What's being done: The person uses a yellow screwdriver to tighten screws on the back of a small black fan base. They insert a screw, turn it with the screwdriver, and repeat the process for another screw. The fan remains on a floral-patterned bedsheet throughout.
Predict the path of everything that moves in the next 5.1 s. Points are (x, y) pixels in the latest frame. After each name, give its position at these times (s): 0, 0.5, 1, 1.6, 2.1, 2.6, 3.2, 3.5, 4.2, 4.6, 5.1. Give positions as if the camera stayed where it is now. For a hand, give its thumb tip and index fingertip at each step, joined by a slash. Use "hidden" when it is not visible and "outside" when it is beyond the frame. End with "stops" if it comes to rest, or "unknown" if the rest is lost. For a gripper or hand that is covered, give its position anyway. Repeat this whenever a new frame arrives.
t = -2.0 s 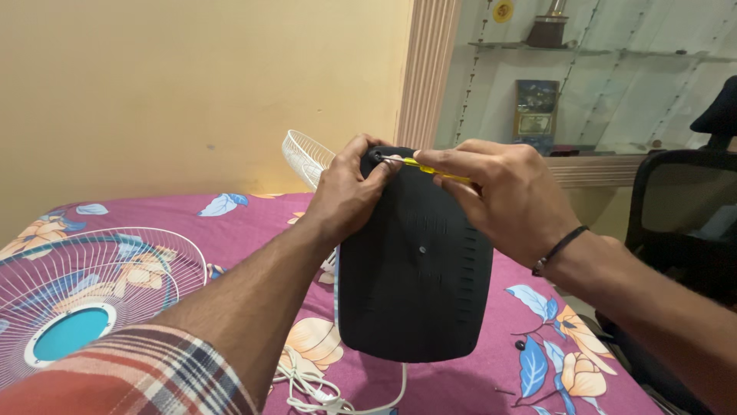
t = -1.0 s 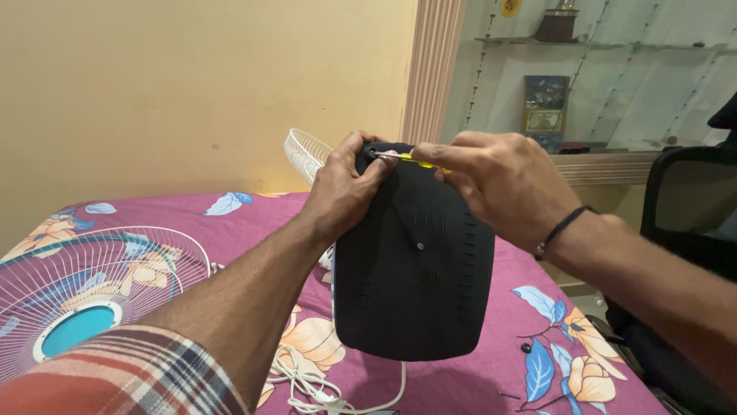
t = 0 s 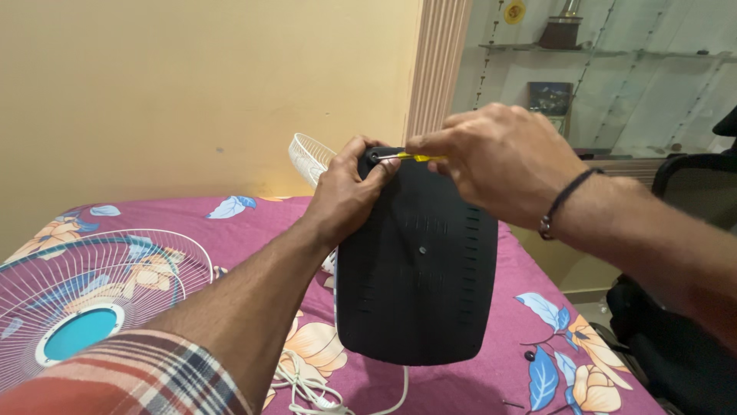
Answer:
yellow screwdriver: (424, 158) (406, 153) (421, 155) (437, 187) (440, 179) (438, 170) (432, 166) (432, 183) (408, 157) (403, 166) (431, 185)
left hand: (392, 165)/(384, 158) (400, 159)/(389, 150) (408, 168)/(394, 159) (405, 170)/(393, 159) (406, 169)/(395, 160) (405, 167)/(394, 160) (402, 164)/(392, 158) stops
right hand: (432, 163)/(410, 147) (419, 154)/(411, 152) (422, 146)/(430, 159) (451, 187)/(435, 199) (445, 193)/(428, 163) (457, 178)/(429, 157) (442, 178)/(418, 156) (437, 196)/(422, 167) (429, 163)/(432, 161) (409, 171)/(419, 179) (434, 174)/(414, 197)

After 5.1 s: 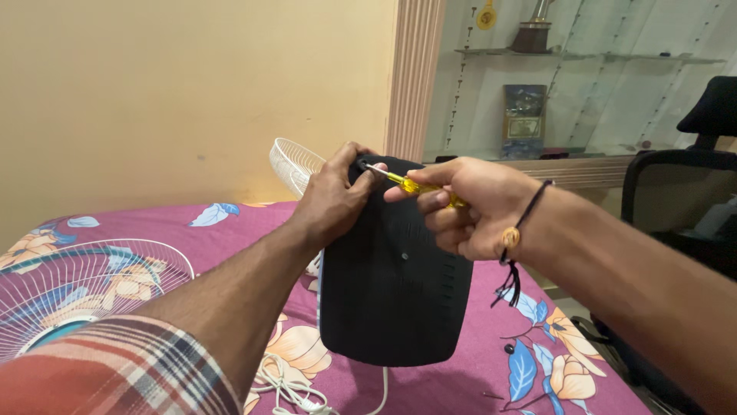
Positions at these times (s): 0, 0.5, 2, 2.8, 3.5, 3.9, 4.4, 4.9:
yellow screwdriver: (412, 186) (416, 169) (397, 167) (415, 172) (398, 152) (379, 153) (397, 155) (410, 165)
table fan with black base: (398, 259) (396, 256) (395, 253) (396, 254) (393, 252) (392, 254) (390, 254) (389, 247)
thin metal screw: (363, 164) (360, 159) (358, 160) (361, 159) (355, 156) (354, 158) (353, 158) (353, 151)
left hand: (381, 169)/(370, 161) (380, 165)/(369, 158) (377, 164)/(367, 153) (379, 161)/(371, 157) (377, 161)/(368, 156) (376, 161)/(364, 155) (376, 162)/(365, 157) (373, 155)/(364, 152)
right hand: (415, 175)/(396, 198) (424, 184)/(416, 161) (409, 151)/(400, 180) (418, 181)/(415, 162) (412, 153)/(400, 142) (406, 136)/(412, 160) (406, 138)/(404, 169) (421, 168)/(411, 178)

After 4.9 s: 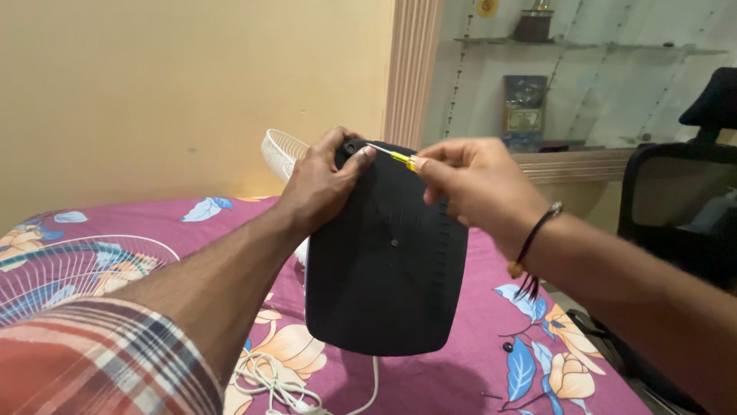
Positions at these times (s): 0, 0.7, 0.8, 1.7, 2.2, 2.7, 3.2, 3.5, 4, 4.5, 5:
yellow screwdriver: (411, 163) (406, 153) (401, 149) (384, 149) (401, 172) (405, 150) (402, 144) (393, 135) (384, 145) (397, 172) (412, 170)
right hand: (422, 166)/(411, 176) (415, 159)/(400, 143) (413, 154)/(398, 140) (388, 140)/(403, 159) (411, 162)/(391, 186) (412, 161)/(403, 140) (411, 153)/(396, 138) (407, 139)/(398, 128) (406, 137)/(409, 142) (406, 163)/(396, 189) (418, 166)/(411, 190)

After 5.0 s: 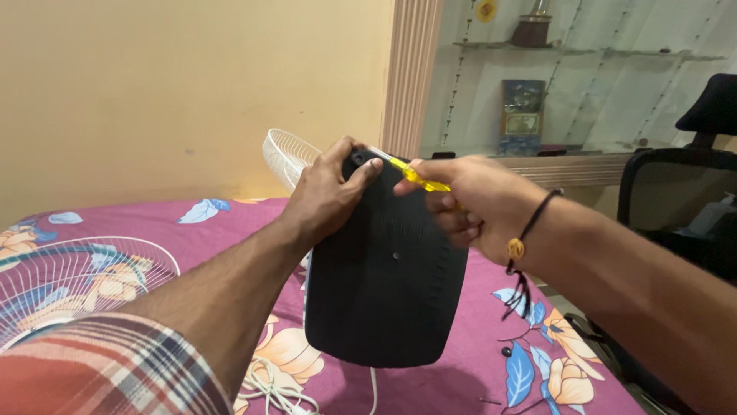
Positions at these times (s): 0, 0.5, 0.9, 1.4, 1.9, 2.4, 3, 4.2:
yellow screwdriver: (412, 175) (410, 159) (402, 167) (391, 158) (396, 162) (406, 171) (401, 163) (381, 162)
thin metal screw: (358, 158) (356, 161) (351, 163) (352, 164) (351, 160) (349, 158) (342, 159) (342, 170)
right hand: (419, 171)/(411, 195) (420, 169)/(408, 149) (414, 173)/(395, 155) (405, 156)/(395, 151) (399, 148)/(398, 177) (421, 173)/(409, 193) (412, 176)/(403, 156) (400, 163)/(399, 162)

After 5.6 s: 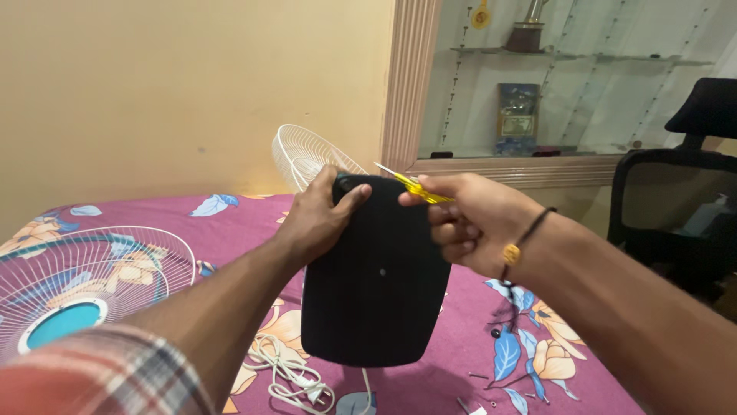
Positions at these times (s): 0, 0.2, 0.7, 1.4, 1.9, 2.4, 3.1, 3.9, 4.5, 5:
yellow screwdriver: (415, 188) (439, 199) (441, 241) (483, 333) (510, 370) (533, 382) (549, 390) (560, 389) stops
table fan with black base: (378, 272) (373, 294) (375, 339) (367, 341) stops
thin metal screw: (344, 182) (328, 214) (335, 279) (330, 294) stops
left hand: (368, 188)/(348, 187) (354, 220)/(339, 217) (361, 281)/(344, 262) (327, 335)/(299, 298) (359, 365)/(347, 371) (480, 383)/(457, 356) (481, 359)/(462, 334) (457, 368)/(452, 355) (475, 368)/(472, 353) (492, 350)/(487, 337)
right hand: (428, 183)/(412, 206) (451, 196)/(436, 216) (450, 240)/(440, 251) (490, 327)/(488, 323) (515, 368)/(509, 368) (518, 390)/(520, 393) (534, 395)/(536, 397) (575, 370)/(570, 364) (548, 381)/(542, 376) (532, 375)/(532, 376)

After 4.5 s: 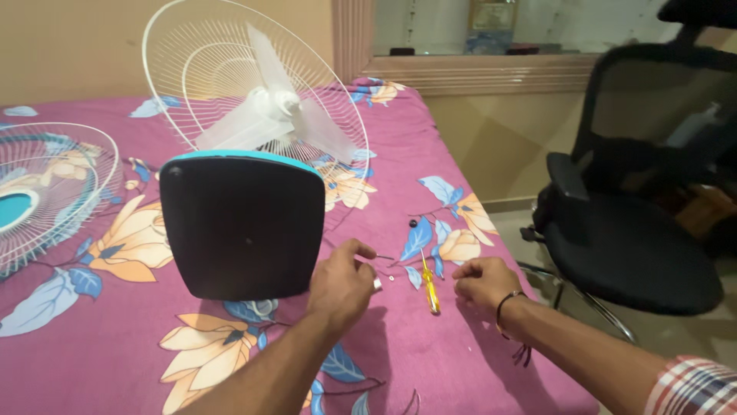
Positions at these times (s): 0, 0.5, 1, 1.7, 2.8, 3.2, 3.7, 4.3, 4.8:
small black rubber foot: (412, 224) (412, 224) (412, 224) hidden hidden (403, 137) (382, 111) (396, 108) (392, 112)
thin metal screw: hidden hidden (472, 237) (465, 228) (429, 215) (433, 147) (388, 97) hidden hidden
left hand: (366, 266)/(371, 255) (384, 250)/(386, 240) (405, 240)/(407, 223) (402, 241)/(399, 239) (403, 191)/(403, 192) (394, 137)/(403, 140) (370, 114)/(378, 116) (388, 112)/(387, 110) (384, 113)/(391, 106)
right hand: (460, 286)/(457, 282) (447, 281)/(448, 282) (459, 248)/(460, 243) (455, 239)/(449, 238) (449, 212)/(443, 210) (450, 143)/(447, 142) (398, 103)/(394, 100) (406, 111)/(406, 104) (399, 112)/(395, 113)

